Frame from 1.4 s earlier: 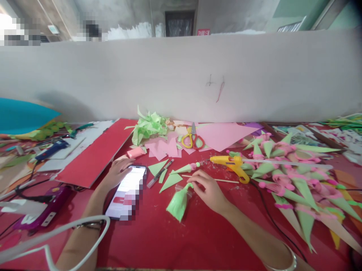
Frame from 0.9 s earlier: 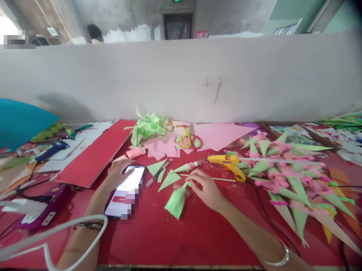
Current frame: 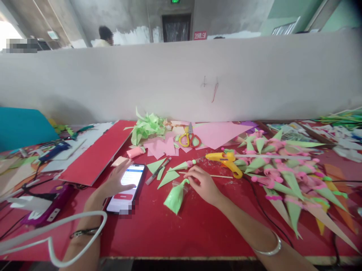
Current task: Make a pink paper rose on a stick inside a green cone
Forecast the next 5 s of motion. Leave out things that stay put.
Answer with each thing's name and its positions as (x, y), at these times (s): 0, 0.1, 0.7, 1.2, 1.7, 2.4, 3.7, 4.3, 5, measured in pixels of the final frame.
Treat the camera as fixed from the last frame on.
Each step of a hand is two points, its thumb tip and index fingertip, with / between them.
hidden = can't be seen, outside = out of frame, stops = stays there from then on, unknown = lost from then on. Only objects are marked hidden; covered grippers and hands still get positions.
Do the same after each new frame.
left hand: (135, 184)/(132, 162) (135, 182)/(132, 162) (127, 188)/(126, 171) (122, 190)/(124, 178) (120, 184)/(122, 175) unknown

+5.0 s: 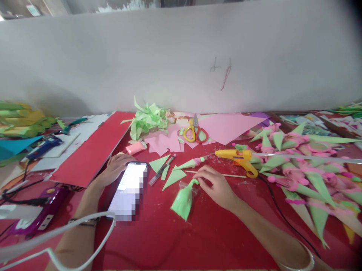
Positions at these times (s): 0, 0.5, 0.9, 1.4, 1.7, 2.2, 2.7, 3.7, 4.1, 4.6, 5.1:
left hand: (128, 164)/(135, 161) (130, 169)/(136, 161) (131, 173)/(136, 161) (131, 174)/(136, 161) (132, 170)/(136, 161) (136, 180)/(135, 156) (135, 177)/(134, 156) (116, 201)/(121, 191) (117, 206)/(122, 194) (113, 201)/(119, 191) (193, 199)/(189, 182)

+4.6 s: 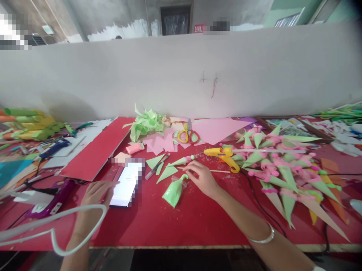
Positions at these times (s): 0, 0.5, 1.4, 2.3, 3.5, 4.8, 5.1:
green paper cone with pink rose: (182, 161) (182, 161) (182, 161) (182, 161) (182, 161) (185, 160) (174, 155)
small plastic bag of green clay: (173, 193) (175, 191) (174, 193) (180, 187) (178, 196) stops
left hand: (114, 189)/(119, 183) (181, 187)/(179, 175) (124, 200)/(122, 189) (186, 192)/(179, 177) (182, 177)/(180, 168) (184, 166)/(183, 164) (175, 155)/(177, 161)
right hand: (187, 171)/(183, 172) (186, 171)/(183, 172) (188, 171)/(183, 172) (189, 168)/(186, 168) (192, 165)/(191, 165) (193, 162)/(192, 161) (195, 162)/(193, 159)

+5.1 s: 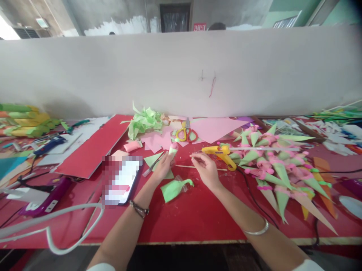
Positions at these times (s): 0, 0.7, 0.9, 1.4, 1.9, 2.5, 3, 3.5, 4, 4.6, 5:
green paper cone with pink rose: (172, 153) (186, 160) (186, 160) (187, 161) (174, 154) (178, 160) (178, 160) (177, 159) (172, 154) (181, 160) (185, 163)
small plastic bag of green clay: (172, 190) (172, 190) (172, 190) (172, 190) (172, 190) (175, 192) (174, 190) (175, 190) (178, 197) stops
left hand: (173, 153)/(175, 159) (186, 162)/(187, 174) (186, 162)/(186, 175) (187, 163)/(186, 176) (178, 156)/(177, 166) (188, 169)/(184, 173) (187, 170)/(184, 172) (186, 169)/(184, 171) (180, 160)/(180, 166) (187, 165)/(178, 175) (191, 168)/(184, 180)
right hand: (193, 159)/(191, 157) (191, 161)/(189, 159) (192, 161)/(190, 159) (191, 161)/(193, 154) (191, 179)/(189, 174) (187, 175)/(184, 169) (188, 170)/(185, 168) (190, 166)/(188, 167) (192, 163)/(193, 165) (194, 161)/(194, 160) (192, 165)/(190, 164)

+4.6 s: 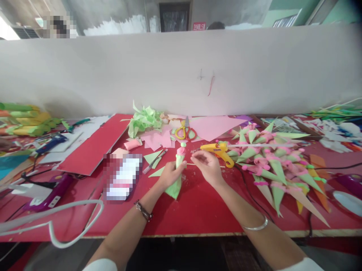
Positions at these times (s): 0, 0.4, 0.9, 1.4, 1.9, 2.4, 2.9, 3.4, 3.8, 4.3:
green paper cone with pink rose: (180, 157) (184, 159) (185, 160) (185, 161) (192, 160) (189, 159) (176, 155) (176, 155) (180, 155) (180, 154)
small plastic bag of green clay: (175, 188) (175, 188) (175, 188) (175, 188) (175, 188) (175, 188) (175, 188) (177, 190) (188, 186) (194, 186)
left hand: (185, 162)/(177, 172) (189, 165)/(183, 177) (190, 167)/(182, 177) (191, 171)/(186, 181) (158, 173)/(149, 159) (190, 168)/(187, 160) (183, 163)/(181, 166) (185, 166)/(181, 168) (186, 163)/(182, 172) (185, 162)/(181, 177)
right hand: (192, 158)/(193, 157) (190, 162)/(189, 161) (190, 161)/(187, 159) (189, 162)/(185, 156) (195, 156)/(192, 152) (189, 162)/(187, 154) (188, 171)/(185, 165) (187, 170)/(184, 168) (188, 164)/(185, 163) (188, 164)/(185, 162)

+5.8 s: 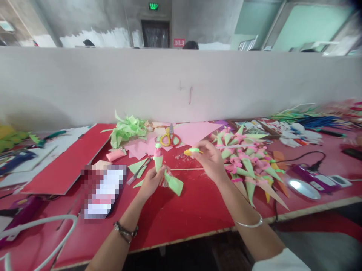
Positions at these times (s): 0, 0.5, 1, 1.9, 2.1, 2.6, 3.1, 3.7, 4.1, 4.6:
left hand: (167, 166)/(166, 177) (166, 167)/(164, 180) (167, 167)/(166, 179) (168, 169)/(166, 182) (168, 170)/(166, 181) (166, 168)/(164, 182) (166, 169)/(168, 172) (161, 167)/(162, 178) (163, 168)/(163, 179) (165, 169)/(170, 170)
right hand: (193, 152)/(194, 150) (256, 146)/(255, 145) (244, 164)/(237, 157) (174, 161)/(173, 164) (170, 165)/(168, 164) (172, 165)/(171, 165) (173, 164)/(172, 165) (175, 162)/(176, 159) (175, 162)/(174, 161) (177, 160)/(174, 157)

